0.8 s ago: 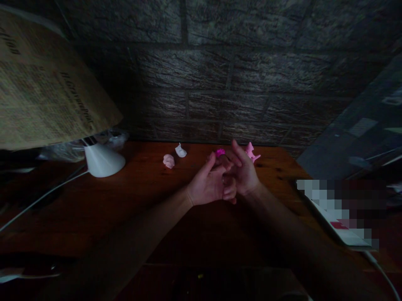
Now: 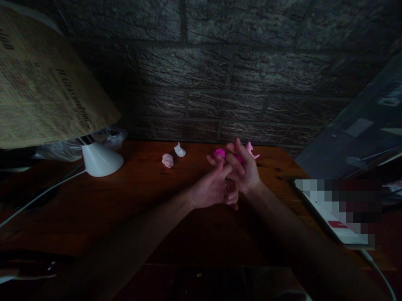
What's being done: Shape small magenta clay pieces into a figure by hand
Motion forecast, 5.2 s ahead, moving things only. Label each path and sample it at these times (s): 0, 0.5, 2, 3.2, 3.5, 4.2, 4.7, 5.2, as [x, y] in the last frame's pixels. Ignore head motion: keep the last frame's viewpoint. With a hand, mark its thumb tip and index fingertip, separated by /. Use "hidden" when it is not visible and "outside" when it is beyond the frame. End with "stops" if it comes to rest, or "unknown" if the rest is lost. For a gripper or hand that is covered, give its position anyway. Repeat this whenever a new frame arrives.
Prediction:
small magenta clay piece: [239, 159] [241, 167] [239, 169] [228, 153] [225, 151] [220, 156] stops
left hand: [222, 157]/[250, 165] [218, 153]/[254, 165] [229, 162]/[253, 168] [216, 149]/[238, 155] [221, 151]/[214, 173] [221, 153]/[218, 161] [215, 155]/[208, 163] [218, 153]/[214, 159]
right hand: [237, 136]/[228, 148] [251, 131]/[235, 140] [260, 131]/[241, 138] [229, 153]/[227, 145] [225, 154]/[221, 143] [221, 149]/[214, 146] [215, 160]/[211, 151] [216, 153]/[210, 150]

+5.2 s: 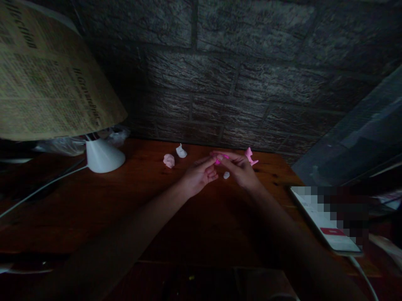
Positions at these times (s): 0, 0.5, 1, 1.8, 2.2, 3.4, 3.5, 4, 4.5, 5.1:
small magenta clay piece: [220, 161] [218, 159] [220, 157] [221, 152] [218, 152] [216, 153] [216, 154] [213, 152] [220, 146] [223, 148]
left hand: [219, 156]/[216, 162] [221, 158]/[219, 161] [219, 153]/[217, 160] [221, 159]/[219, 154] [221, 160]/[218, 149] [220, 159]/[220, 156] [220, 159]/[220, 156] [218, 156]/[220, 156] [205, 143]/[204, 147] [212, 147]/[211, 153]
right hand: [218, 157]/[213, 154] [221, 153]/[214, 151] [223, 151]/[216, 154] [226, 151]/[223, 148] [224, 154]/[221, 147] [224, 154]/[219, 150] [222, 155]/[219, 149] [221, 156]/[217, 151] [226, 151]/[225, 145] [228, 151]/[225, 145]

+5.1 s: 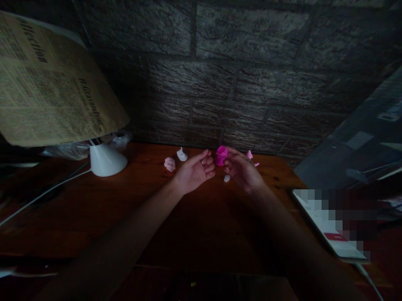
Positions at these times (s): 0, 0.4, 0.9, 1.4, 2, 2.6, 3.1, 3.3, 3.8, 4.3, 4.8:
small magenta clay piece: [222, 152] [218, 158] [219, 159] [215, 156] [215, 159] [214, 162] [213, 160] [212, 160] [211, 163] stops
left hand: [210, 152]/[209, 157] [214, 156]/[217, 153] [217, 162]/[220, 154] [211, 157]/[214, 151] [213, 162]/[217, 155] [212, 163]/[218, 160] [211, 161]/[214, 161] [212, 163]/[217, 154] [209, 164]/[215, 161] [207, 164]/[213, 163] [208, 165]/[213, 166]
right hand: [227, 155]/[224, 149] [224, 157]/[221, 151] [222, 155]/[218, 153] [214, 161]/[215, 159] [218, 160]/[214, 160] [215, 162]/[212, 161] [212, 162]/[211, 158] [213, 164]/[210, 160] stops

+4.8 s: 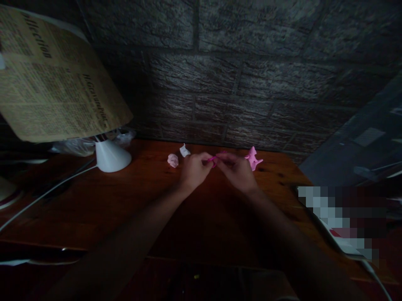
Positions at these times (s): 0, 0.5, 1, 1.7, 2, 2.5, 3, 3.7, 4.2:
left hand: [211, 160]/[216, 162] [213, 161]/[218, 153] [216, 158]/[219, 156] [216, 160]/[215, 158] [216, 162]/[217, 158] [216, 160]/[216, 159] [220, 158]/[222, 157] [219, 157]/[219, 158] [218, 158]/[218, 156]

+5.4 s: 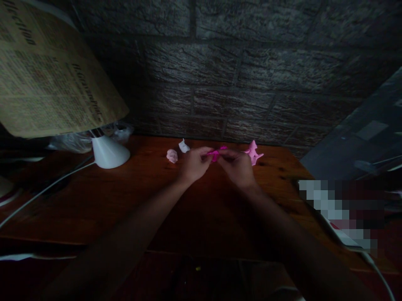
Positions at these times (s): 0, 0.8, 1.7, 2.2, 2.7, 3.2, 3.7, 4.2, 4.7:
left hand: [214, 155]/[219, 152] [216, 151]/[213, 145] [215, 152]/[219, 151] [219, 159]/[223, 154] [214, 150]/[213, 150] [214, 153]/[216, 153] [216, 150]/[215, 148] stops
right hand: [216, 156]/[212, 153] [218, 155]/[213, 152] [219, 152]/[217, 149] [217, 155]/[223, 147] [214, 161]/[213, 153] [213, 160]/[212, 154] [217, 153]/[214, 148] [219, 150]/[215, 148] [216, 151]/[213, 151]

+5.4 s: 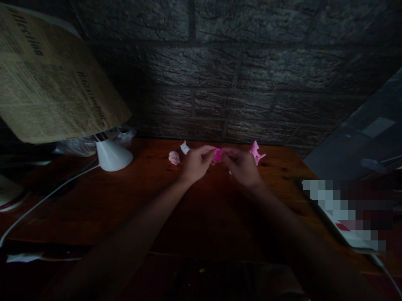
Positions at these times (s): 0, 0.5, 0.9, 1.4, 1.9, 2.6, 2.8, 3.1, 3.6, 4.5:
left hand: [219, 152]/[221, 150] [217, 153]/[217, 152] [216, 156]/[219, 153] [215, 156]/[219, 150] [216, 153]/[217, 151] [218, 155]/[221, 150] [220, 155]/[222, 150] [218, 156]/[220, 151] [215, 159]/[220, 160] [217, 162]/[221, 160]
right hand: [218, 154]/[214, 152] [219, 159]/[212, 153] [219, 159]/[212, 155] [219, 157]/[213, 154] [215, 156]/[212, 155] [223, 155]/[218, 153] [221, 156]/[216, 154] [220, 156]/[215, 154] [222, 158]/[216, 160] [220, 159]/[216, 159]

